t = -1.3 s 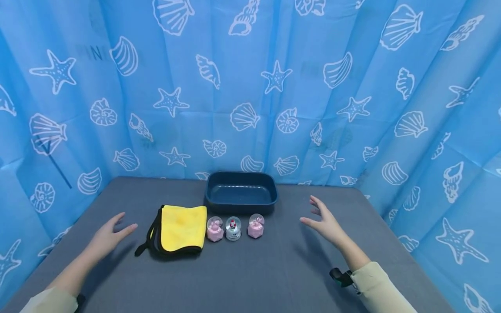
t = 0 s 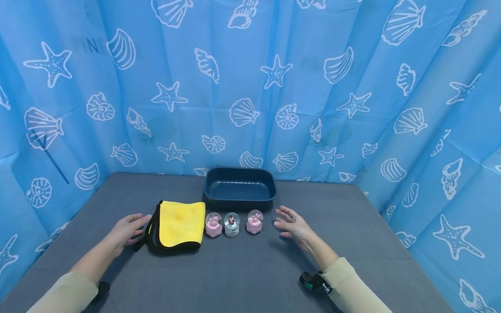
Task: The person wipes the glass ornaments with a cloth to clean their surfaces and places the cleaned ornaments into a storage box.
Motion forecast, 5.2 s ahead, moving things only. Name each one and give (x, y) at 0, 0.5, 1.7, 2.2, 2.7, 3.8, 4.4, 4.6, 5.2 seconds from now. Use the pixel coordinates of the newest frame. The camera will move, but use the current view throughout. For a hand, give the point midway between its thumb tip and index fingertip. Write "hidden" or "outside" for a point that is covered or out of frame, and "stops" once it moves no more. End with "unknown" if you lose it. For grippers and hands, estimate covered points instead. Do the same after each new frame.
yellow cloth with black trim: (178, 226) (178, 226) (179, 225) (174, 221) (171, 215) (172, 206) (179, 198) (181, 197) (190, 189)
glass snow globe with pink base: (254, 222) (254, 222) (254, 222) (254, 222) (255, 222) (264, 208) (262, 195) (261, 192) (251, 187)
left hand: (149, 216) (158, 221) (170, 220) (165, 214) (162, 208) (163, 200) (171, 191) (172, 189) (181, 182)
right hand: (282, 214) (277, 216) (268, 216) (264, 217) (258, 221) (266, 209) (262, 195) (261, 189) (258, 181)

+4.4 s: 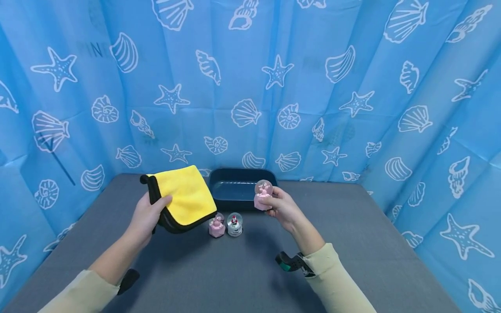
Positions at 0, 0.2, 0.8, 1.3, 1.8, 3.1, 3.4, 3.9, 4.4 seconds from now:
yellow cloth with black trim: (182, 198) (184, 197) (192, 189) (204, 179) (223, 180) (223, 188) (220, 190) (223, 195) (221, 196)
glass snow globe with pink base: (264, 195) (263, 191) (253, 187) (243, 188) (239, 188) (238, 192) (233, 196) (236, 187) (235, 192)
left hand: (174, 191) (175, 190) (184, 182) (199, 178) (226, 182) (227, 178) (219, 175) (223, 177) (226, 184)
right hand: (265, 195) (263, 189) (260, 181) (251, 185) (248, 181) (239, 189) (237, 189) (244, 181) (235, 189)

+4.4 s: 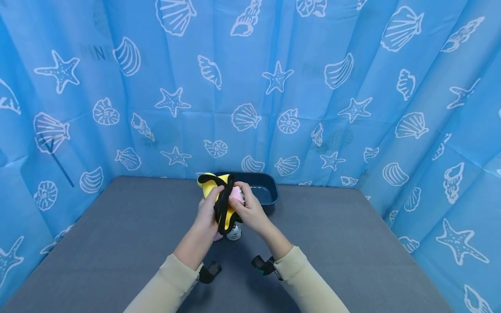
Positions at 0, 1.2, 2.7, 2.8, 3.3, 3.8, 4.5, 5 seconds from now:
yellow cloth with black trim: (221, 199) (222, 201) (225, 205) (226, 206) (225, 206) (221, 204) (220, 209) (215, 210)
glass snow globe with pink base: (235, 195) (232, 194) (234, 196) (235, 196) (237, 199) (241, 192) (234, 206) (235, 206)
right hand: (235, 191) (238, 190) (242, 192) (241, 194) (242, 196) (247, 192) (234, 208) (241, 205)

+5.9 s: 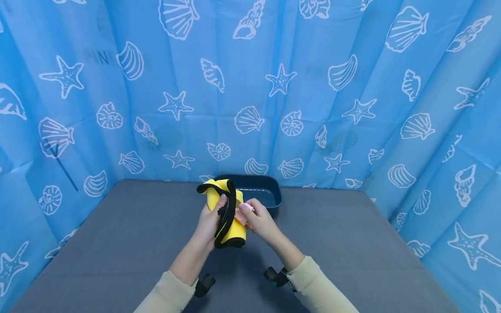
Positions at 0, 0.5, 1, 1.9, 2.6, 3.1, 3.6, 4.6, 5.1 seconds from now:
left hand: (230, 195) (221, 193) (237, 200) (216, 192) (222, 200) (237, 203) (228, 204) (235, 204) (227, 206)
right hand: (245, 208) (249, 205) (250, 208) (249, 203) (253, 203) (243, 204) (246, 206) (242, 209) (246, 209)

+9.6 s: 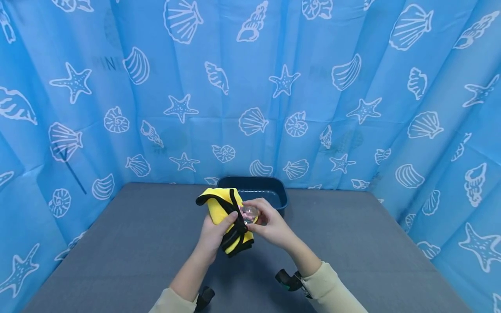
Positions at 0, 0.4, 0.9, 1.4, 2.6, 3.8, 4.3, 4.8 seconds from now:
yellow cloth with black trim: (229, 220) (225, 219) (229, 223) (230, 222) (230, 222) (206, 224) (203, 227) (201, 230)
glass snow globe with pink base: (248, 214) (249, 210) (250, 216) (252, 216) (250, 212) (272, 197) stops
left hand: (236, 208) (228, 206) (236, 210) (235, 208) (236, 210) (207, 210) (202, 213) (201, 215)
right hand: (249, 215) (256, 206) (255, 210) (258, 207) (256, 204) (277, 189) stops

